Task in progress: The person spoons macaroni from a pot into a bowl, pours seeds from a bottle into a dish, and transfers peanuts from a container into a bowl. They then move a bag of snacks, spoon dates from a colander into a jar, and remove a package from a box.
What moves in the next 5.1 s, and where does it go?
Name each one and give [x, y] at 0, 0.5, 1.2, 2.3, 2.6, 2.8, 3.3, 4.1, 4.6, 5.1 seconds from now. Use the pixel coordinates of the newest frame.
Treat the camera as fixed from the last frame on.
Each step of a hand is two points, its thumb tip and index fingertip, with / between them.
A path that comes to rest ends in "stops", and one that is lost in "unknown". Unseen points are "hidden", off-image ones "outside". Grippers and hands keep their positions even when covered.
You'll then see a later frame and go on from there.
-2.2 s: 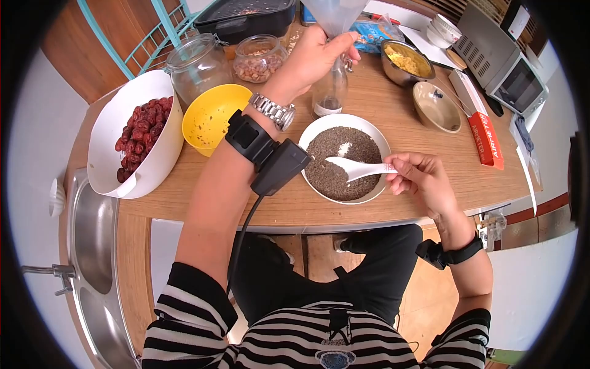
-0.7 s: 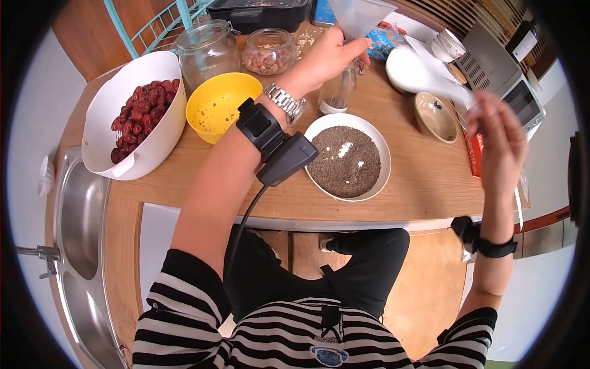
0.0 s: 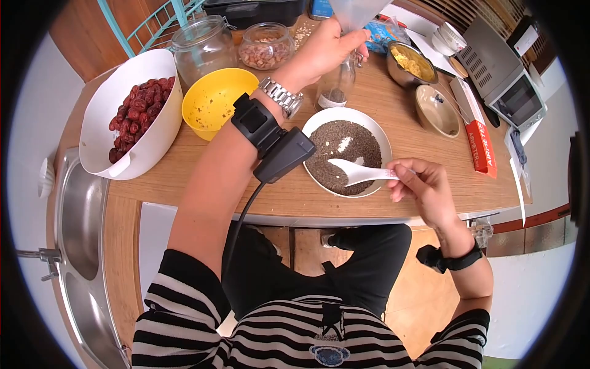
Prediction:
white ceramic soup spoon: [360, 173] [385, 140] outside [356, 131] [354, 164] [369, 161] [459, 27] [449, 49] [377, 149] [358, 170]
right hand: [400, 167]/[389, 168] [441, 137]/[425, 139] outside [394, 149]/[388, 142] [398, 162]/[385, 159] [416, 157]/[403, 158] [525, 60]/[504, 42] [511, 99]/[501, 77] [417, 174]/[412, 165] [405, 170]/[392, 169]

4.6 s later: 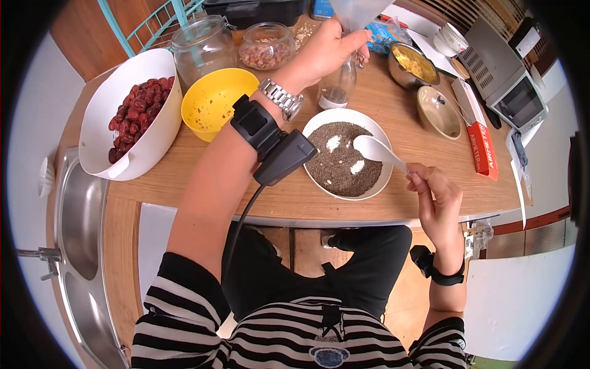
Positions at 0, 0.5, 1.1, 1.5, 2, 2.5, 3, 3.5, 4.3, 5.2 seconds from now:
white ceramic soup spoon: [378, 151] [359, 172] [456, 46] outside [447, 65] [375, 131] [376, 176] [367, 157] outside [378, 145]
right hand: [418, 176]/[413, 168] [407, 173]/[393, 171] [524, 75]/[504, 57] [477, 1]/outside [508, 111]/[497, 94] [423, 166]/[408, 149] [418, 169]/[410, 168] [420, 154]/[405, 155] outside [417, 167]/[414, 159]

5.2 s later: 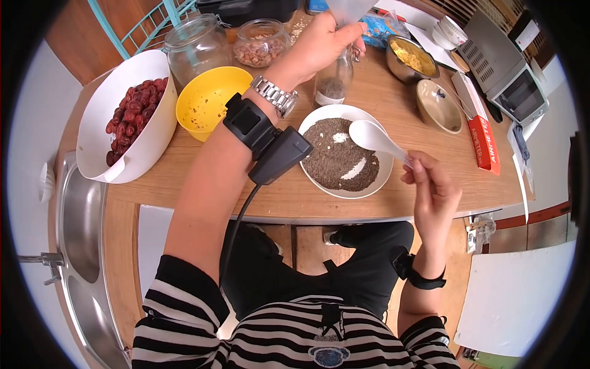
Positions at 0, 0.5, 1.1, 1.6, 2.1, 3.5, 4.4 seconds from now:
white ceramic soup spoon: [377, 141] [344, 159] [424, 123] outside [464, 29] [391, 141] outside
right hand: [417, 163]/[414, 155] [385, 167]/[378, 158] [493, 130]/[475, 118] [499, 1]/outside [519, 93]/[511, 73] [457, 148]/[442, 141] [504, 21]/[494, 3]

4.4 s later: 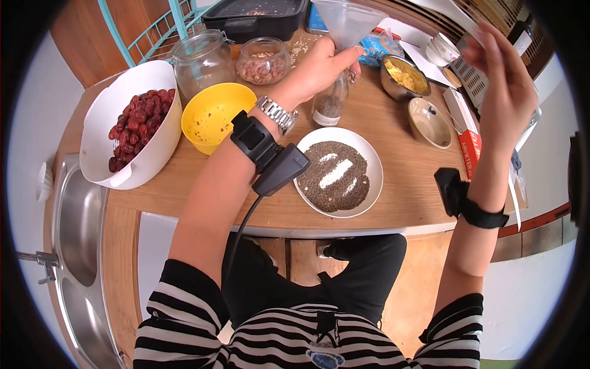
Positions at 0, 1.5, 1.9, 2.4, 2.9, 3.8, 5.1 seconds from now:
white ceramic soup spoon: [452, 11] [349, 192] [422, 114] [426, 5] [429, 94] [349, 200] [454, 13]
right hand: [489, 44]/[481, 26] [400, 187]/[388, 187] [486, 123]/[468, 114] [460, 11]/[449, 4] [482, 135]/[476, 118] [397, 197]/[386, 197] [493, 48]/[485, 31]

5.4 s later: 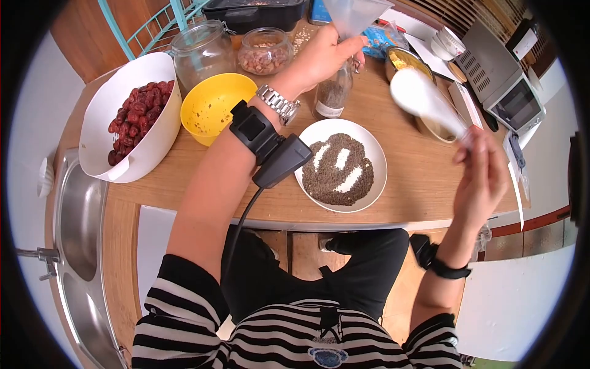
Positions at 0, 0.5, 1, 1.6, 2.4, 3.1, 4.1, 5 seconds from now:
white ceramic soup spoon: [425, 101] [355, 168] [348, 184] [455, 10] [434, 87] [370, 142] [397, 140] [457, 7]
right hand: [480, 140]/[471, 127] [398, 187]/[394, 181] [406, 186]/[393, 181] [519, 54]/[501, 35] [501, 134]/[493, 118] [411, 179]/[401, 164] [464, 136]/[448, 131] [514, 61]/[507, 40]

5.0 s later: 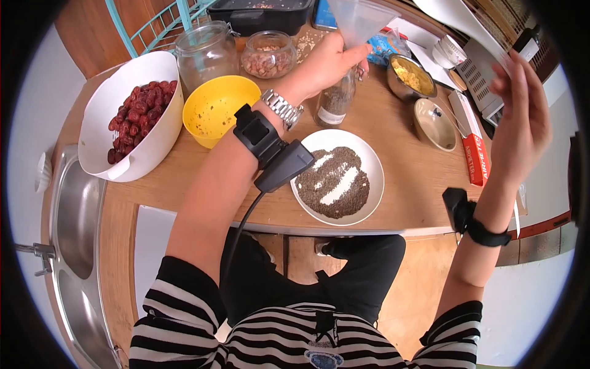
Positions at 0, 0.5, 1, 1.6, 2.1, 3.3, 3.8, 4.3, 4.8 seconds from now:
white ceramic soup spoon: [463, 20] [371, 155] [336, 192] [418, 149] outside [374, 172] [341, 204] [394, 151] outside
right hand: [516, 75]/[510, 54] [405, 188]/[403, 177] [385, 200]/[378, 195] [488, 151]/[472, 141] [498, 16]/[481, 6] [416, 190]/[408, 181] [393, 194]/[382, 195] [463, 150]/[445, 147] [484, 24]/[467, 12]

